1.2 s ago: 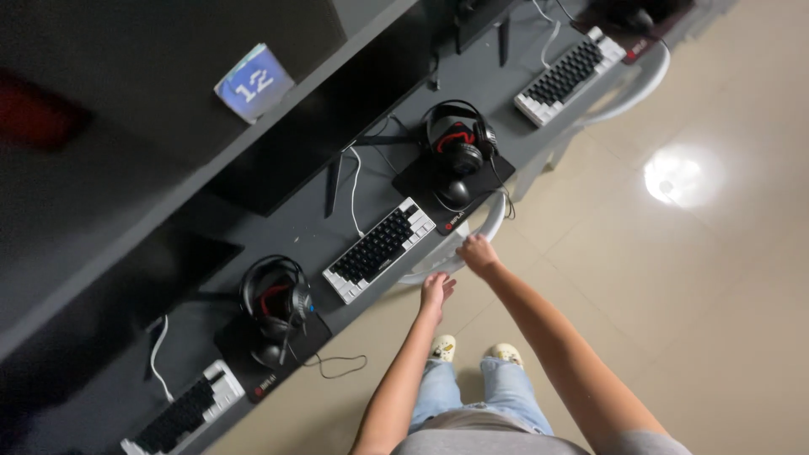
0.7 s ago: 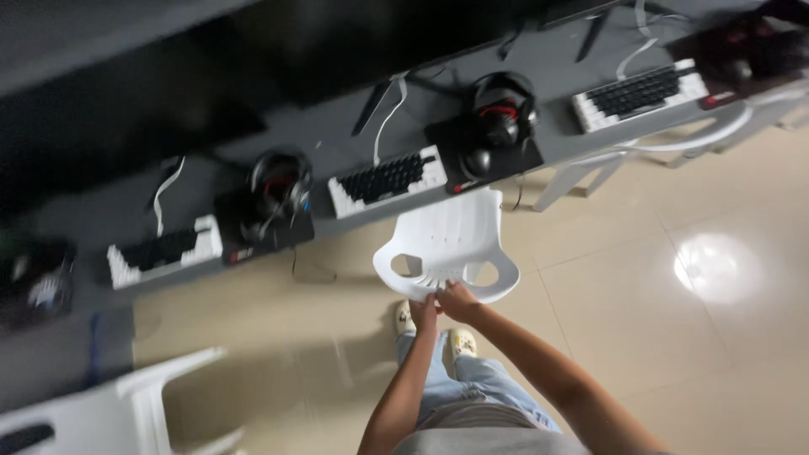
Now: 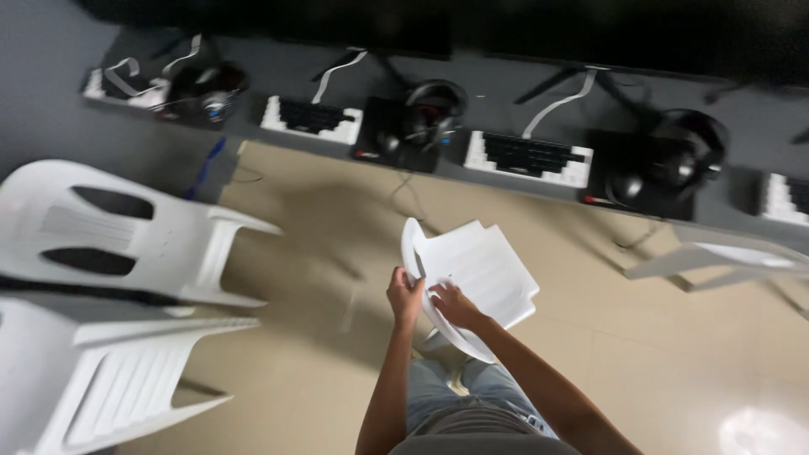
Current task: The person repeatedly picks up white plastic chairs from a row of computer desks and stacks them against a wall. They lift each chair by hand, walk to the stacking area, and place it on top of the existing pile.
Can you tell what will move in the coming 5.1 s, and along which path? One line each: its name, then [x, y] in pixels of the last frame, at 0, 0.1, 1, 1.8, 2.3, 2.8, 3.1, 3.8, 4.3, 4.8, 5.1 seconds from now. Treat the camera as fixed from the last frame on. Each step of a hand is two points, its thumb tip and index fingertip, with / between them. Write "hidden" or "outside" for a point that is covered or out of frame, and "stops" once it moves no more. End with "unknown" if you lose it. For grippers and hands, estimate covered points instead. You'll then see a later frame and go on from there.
white plastic chair: [465, 281] [453, 288] [288, 334] [172, 343] [102, 261] outside outside outside outside outside outside
left hand: [422, 276]/[411, 272] [413, 280]/[401, 274] [277, 326]/[267, 324] [170, 375]/[177, 363] [93, 309]/[89, 303] [16, 266]/[7, 263] outside outside outside outside outside
right hand: [432, 300]/[429, 287] [419, 296]/[419, 274] [291, 296]/[286, 296] [161, 285]/[156, 284] [81, 198]/[71, 203] outside outside outside outside outside outside

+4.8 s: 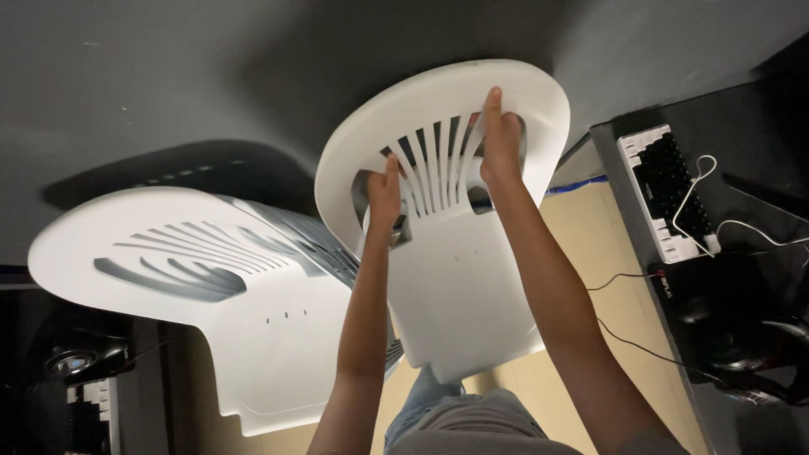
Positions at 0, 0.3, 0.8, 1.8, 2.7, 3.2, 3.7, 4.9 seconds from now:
white plastic chair: [449, 230] [449, 242] [456, 259] [473, 251] [473, 251] hidden hidden hidden
left hand: [392, 158]/[402, 179] [400, 178]/[409, 194] [406, 217]/[411, 228] [544, 311]/[551, 297] outside unknown
right hand: [497, 89]/[476, 116] [493, 126]/[479, 141] [483, 177]/[471, 184] [572, 314]/[570, 301] outside unknown

